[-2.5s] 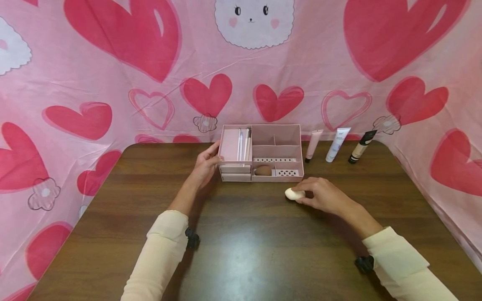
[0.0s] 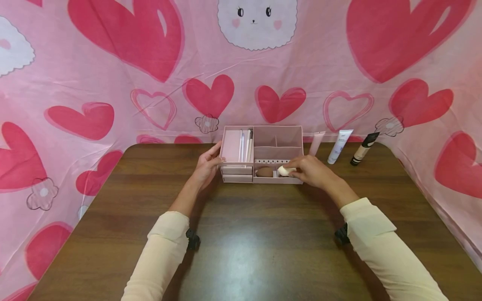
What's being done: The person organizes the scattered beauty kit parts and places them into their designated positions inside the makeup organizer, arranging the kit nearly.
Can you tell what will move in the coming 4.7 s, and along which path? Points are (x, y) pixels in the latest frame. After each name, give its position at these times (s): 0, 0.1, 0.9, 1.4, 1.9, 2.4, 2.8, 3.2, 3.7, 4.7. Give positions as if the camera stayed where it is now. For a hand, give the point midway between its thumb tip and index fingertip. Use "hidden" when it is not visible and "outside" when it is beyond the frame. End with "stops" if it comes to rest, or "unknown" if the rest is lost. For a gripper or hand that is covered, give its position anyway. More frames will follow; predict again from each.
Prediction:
right hand: (288, 172) (287, 173) (287, 173) (287, 173) (287, 173) (287, 172) (312, 164) (359, 136) (372, 130) (377, 136)

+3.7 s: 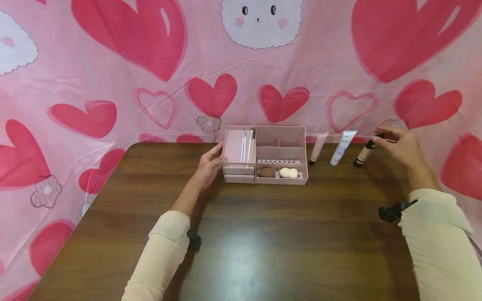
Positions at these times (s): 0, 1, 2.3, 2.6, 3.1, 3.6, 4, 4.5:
black and beige foundation tube: (367, 150) (369, 153) (313, 135) (289, 129) (265, 132) (262, 140) stops
right hand: (376, 132) (381, 138) (323, 116) (295, 110) (267, 117) (261, 128) (261, 127) (265, 124)

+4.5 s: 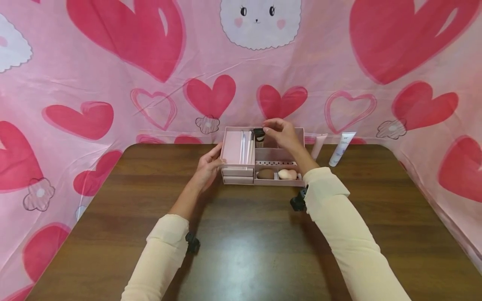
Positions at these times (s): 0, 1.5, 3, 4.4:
white and pale blue tube: (341, 149) (341, 149) (340, 149) (346, 130)
right hand: (264, 125) (350, 121) (347, 134) (355, 111)

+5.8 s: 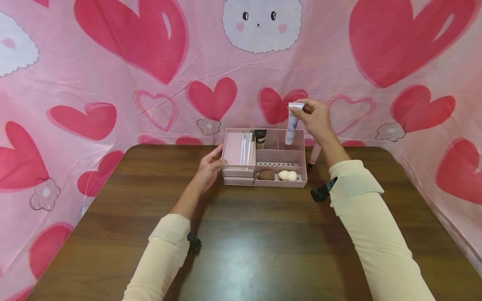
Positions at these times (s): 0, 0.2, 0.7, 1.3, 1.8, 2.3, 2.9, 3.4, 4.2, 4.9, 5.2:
white and pale blue tube: (293, 123) (286, 125) (277, 135) (275, 142) stops
pink tube with black cap: (316, 153) (316, 153) (316, 153) (316, 153) (316, 153) (316, 153) (316, 153) (316, 153) (317, 150) (318, 149) (322, 143)
right hand: (292, 104) (284, 107) (278, 119) (274, 130) (274, 130) (277, 124) (283, 123) (317, 124) (319, 137) (321, 138) (326, 131)

